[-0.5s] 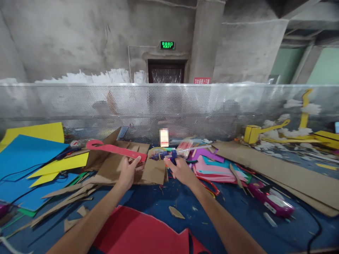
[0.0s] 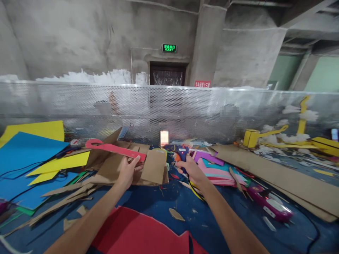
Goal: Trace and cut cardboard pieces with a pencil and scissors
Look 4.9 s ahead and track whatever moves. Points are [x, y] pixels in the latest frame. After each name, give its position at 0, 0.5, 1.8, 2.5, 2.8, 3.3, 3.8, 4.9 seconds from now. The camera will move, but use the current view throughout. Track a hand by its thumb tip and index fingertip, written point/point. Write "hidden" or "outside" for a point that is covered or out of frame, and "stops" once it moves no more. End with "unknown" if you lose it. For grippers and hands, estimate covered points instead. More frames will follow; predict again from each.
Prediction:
red hook-shaped cutout with cardboard base: [141, 159] [142, 159] [148, 162] [150, 163] [151, 164] [150, 162] [152, 164] [149, 161]
blue hot glue gun: [182, 153] [204, 155] [202, 168] stops
left hand: [140, 156]/[136, 156] [143, 158]/[138, 156] [146, 159]/[142, 159] [148, 160]/[144, 159] [147, 161]/[144, 159] [146, 161]/[143, 159] [150, 163]/[146, 162] [147, 160]/[144, 158]
right hand: [175, 163]/[178, 161] [200, 158]/[205, 165] [175, 172]/[165, 163] [178, 165]/[168, 163] [179, 166]/[169, 165] [175, 164]/[168, 162] [171, 163]/[168, 157] [166, 168]/[164, 163]

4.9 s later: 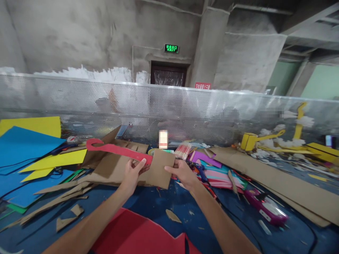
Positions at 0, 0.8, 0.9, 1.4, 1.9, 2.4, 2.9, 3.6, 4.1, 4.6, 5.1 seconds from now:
red hook-shaped cutout with cardboard base: [147, 161] [149, 159] [149, 161] [146, 161] [154, 170] [159, 165] [162, 165] [163, 164] [165, 162] [152, 155] [161, 164]
left hand: [145, 160]/[142, 158] [141, 156]/[143, 155] [142, 156]/[140, 157] [140, 156]/[137, 155] [149, 162]/[147, 157] [153, 175]/[155, 167] [153, 177]/[157, 168] [149, 177]/[156, 176] [155, 172]/[156, 166] [144, 161]/[145, 156] [151, 168]/[152, 164]
right hand: [164, 169]/[163, 163] [169, 169]/[158, 166] [169, 170]/[157, 164] [180, 153]/[180, 147] [162, 179]/[160, 162] [162, 172]/[165, 162] [163, 172]/[163, 164] [165, 171]/[164, 164] [164, 168]/[164, 160] [166, 175]/[165, 166] [166, 166]/[165, 161]

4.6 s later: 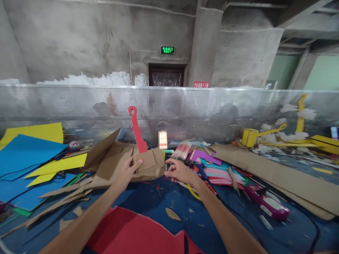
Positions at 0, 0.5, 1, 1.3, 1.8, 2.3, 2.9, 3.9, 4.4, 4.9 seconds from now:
red hook-shaped cutout with cardboard base: [145, 154] [152, 161] [154, 164] [154, 162] [168, 150] [175, 148] [155, 190] stops
large notched cardboard sheet: [116, 167] [116, 167] [116, 167] [116, 167] [116, 167] [116, 167] [130, 159] [135, 158] [130, 161] [128, 159]
left hand: [142, 161]/[143, 157] [149, 168]/[151, 164] [150, 171]/[153, 166] [152, 170]/[152, 164] [145, 165]/[146, 164] [140, 174]/[149, 166] [142, 170]/[153, 163] [155, 184]/[168, 181] [155, 183]/[167, 180] [156, 179]/[166, 174]
right hand: [164, 174]/[164, 165] [164, 166]/[163, 160] [162, 170]/[163, 166] [162, 168]/[162, 163] [177, 154]/[177, 152] [183, 151]/[182, 151] [168, 157]/[162, 163] [165, 165]/[173, 147] [168, 158]/[171, 148] [172, 160]/[172, 151]

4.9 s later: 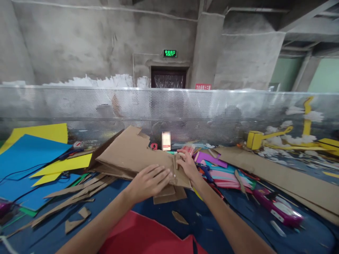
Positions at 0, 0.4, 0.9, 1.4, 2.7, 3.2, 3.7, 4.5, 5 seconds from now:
large notched cardboard sheet: [140, 159] [162, 156] [163, 153] [148, 123] [152, 154] [152, 154] [151, 151] [149, 149] [155, 154]
left hand: [162, 181]/[173, 176] [131, 161]/[137, 144] [138, 162]/[141, 154] [133, 154]/[133, 146] [129, 152]/[128, 151] [130, 153]/[129, 152] [129, 152]/[128, 151] [128, 152]/[126, 150] [134, 155]/[133, 154]
right hand: [178, 162]/[177, 152] [196, 155]/[196, 147] [199, 156]/[199, 147] [202, 150]/[199, 148] [197, 149]/[194, 149] [204, 172]/[207, 168] [201, 182]/[198, 178] [190, 178]/[190, 177] [186, 189]/[186, 188]

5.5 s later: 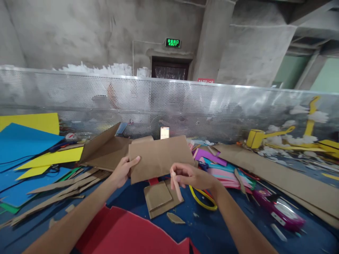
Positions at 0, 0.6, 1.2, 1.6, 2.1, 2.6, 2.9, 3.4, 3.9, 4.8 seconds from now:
large notched cardboard sheet: [160, 158] [167, 170] [166, 165] [163, 162] [164, 164] stops
pale peach pencil: [176, 186] [163, 164] [156, 147] [154, 151] [153, 152] [153, 153] [154, 155] [153, 158] [158, 150] [159, 149]
left hand: [141, 158]/[142, 157] [147, 163]/[147, 154] [144, 169]/[146, 155] [143, 171]/[147, 155] stops
right hand: [174, 177]/[175, 178] [160, 155]/[156, 154] [149, 149]/[145, 149] [148, 154]/[146, 155] [147, 154]/[145, 155] [148, 155]/[145, 157] [148, 158]/[147, 160] [148, 162]/[147, 163] [153, 150]/[151, 152] [154, 151]/[154, 153]

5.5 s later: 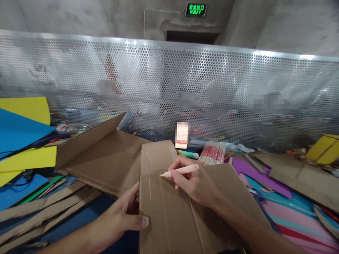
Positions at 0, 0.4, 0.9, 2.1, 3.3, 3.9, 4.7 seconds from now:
pale peach pencil: [180, 171] [181, 174] [180, 181] [170, 189] [170, 191] [173, 182] [181, 211]
left hand: [149, 227]/[159, 180] [149, 226]/[158, 179] [149, 227]/[158, 180] [149, 227]/[158, 181] [149, 227]/[159, 182] [149, 213]/[153, 179] [149, 224]/[154, 183]
right hand: [170, 173]/[172, 177] [172, 177]/[174, 181] [171, 186]/[175, 190] [166, 196]/[164, 196] [163, 199]/[164, 197] [166, 187]/[164, 188] [168, 212]/[170, 215]

